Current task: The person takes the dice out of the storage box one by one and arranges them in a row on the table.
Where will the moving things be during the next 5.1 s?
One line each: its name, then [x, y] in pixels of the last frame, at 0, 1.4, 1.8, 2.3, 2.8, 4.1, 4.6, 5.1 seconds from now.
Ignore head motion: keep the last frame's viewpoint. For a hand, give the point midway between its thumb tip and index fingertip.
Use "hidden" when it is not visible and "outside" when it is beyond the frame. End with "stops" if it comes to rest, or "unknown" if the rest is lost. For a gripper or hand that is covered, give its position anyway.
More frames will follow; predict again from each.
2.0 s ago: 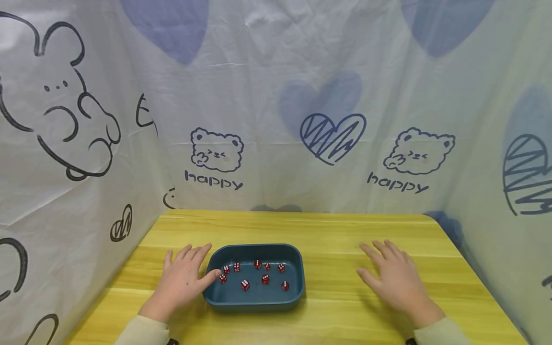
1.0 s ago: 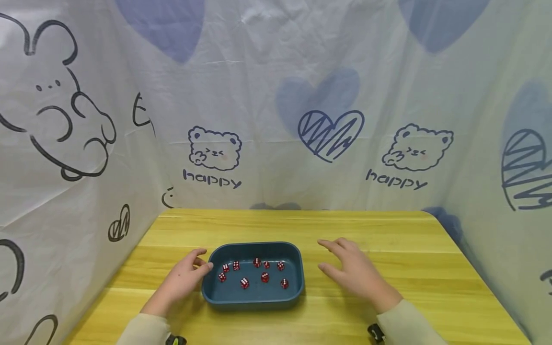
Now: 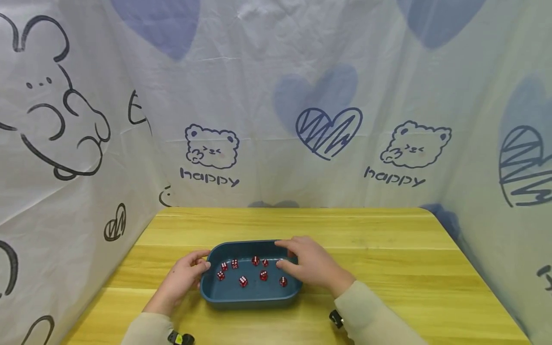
red die with white dots: [264, 275] [264, 275] [264, 275] [263, 275] [260, 273] [259, 266] [266, 260] [273, 255]
right hand: [274, 250] [257, 268] [257, 273] [262, 272] [257, 269] [257, 261] [264, 256] [270, 252]

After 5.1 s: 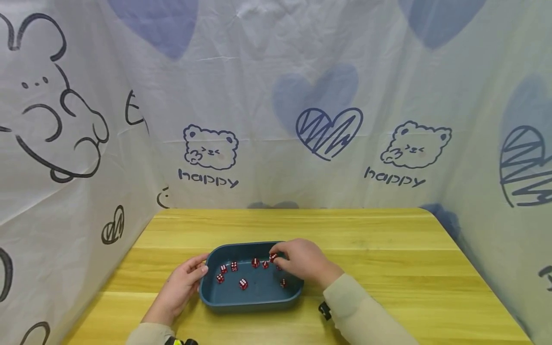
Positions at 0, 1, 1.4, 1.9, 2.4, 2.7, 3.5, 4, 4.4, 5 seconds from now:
red die with white dots: [273, 257] [288, 251] [294, 250] [301, 251] [308, 254] [312, 257] [316, 264] [318, 266] stops
right hand: [270, 253] [285, 248] [290, 247] [296, 248] [302, 250] [306, 253] [312, 260] stops

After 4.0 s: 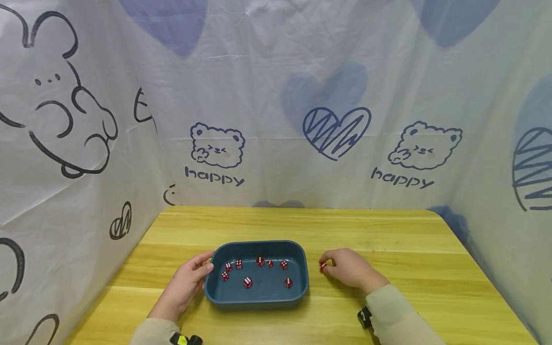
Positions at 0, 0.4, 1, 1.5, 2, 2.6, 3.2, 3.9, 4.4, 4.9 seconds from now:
right hand: [318, 262] [318, 263] [318, 264] [317, 263] [316, 261] [314, 255] [311, 251] [303, 248] [295, 251] [285, 252]

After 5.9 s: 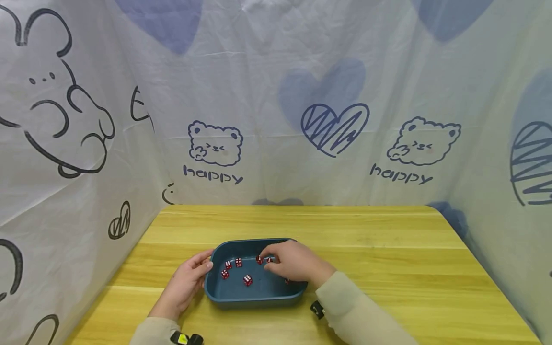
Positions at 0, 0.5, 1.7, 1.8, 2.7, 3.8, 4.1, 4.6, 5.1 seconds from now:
red die with white dots: [248, 280] [248, 280] [248, 280] [248, 280] [248, 282] [249, 275] [251, 270] [258, 263] [267, 260]
right hand: [261, 259] [251, 264] [245, 275] [246, 276] [248, 278] [247, 271] [249, 266] [256, 260] [263, 258]

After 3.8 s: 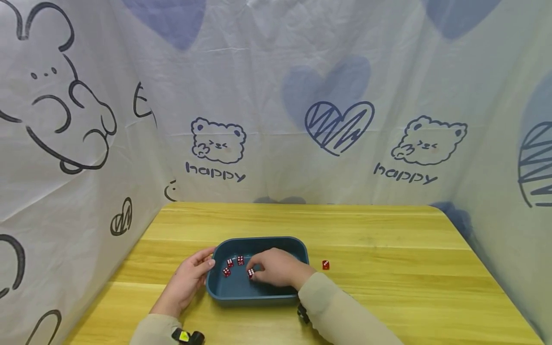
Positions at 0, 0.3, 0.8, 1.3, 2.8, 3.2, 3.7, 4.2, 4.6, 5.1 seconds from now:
red die with white dots: [251, 273] [253, 269] [260, 262] [269, 259] [292, 246] [303, 245] [316, 246] [327, 248] [333, 253] [335, 255]
right hand: [249, 269] [251, 265] [258, 259] [265, 257] [287, 243] [296, 241] [310, 243] [320, 245] [326, 249] [328, 251]

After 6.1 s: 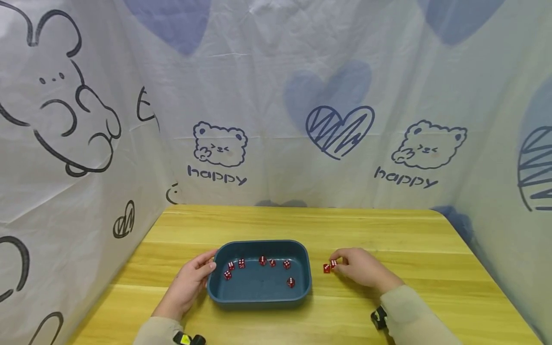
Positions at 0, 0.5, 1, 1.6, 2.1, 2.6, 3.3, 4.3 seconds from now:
right hand: [327, 259] [326, 262] [326, 264] [324, 263] [324, 261] [323, 259] [319, 255] [313, 252]

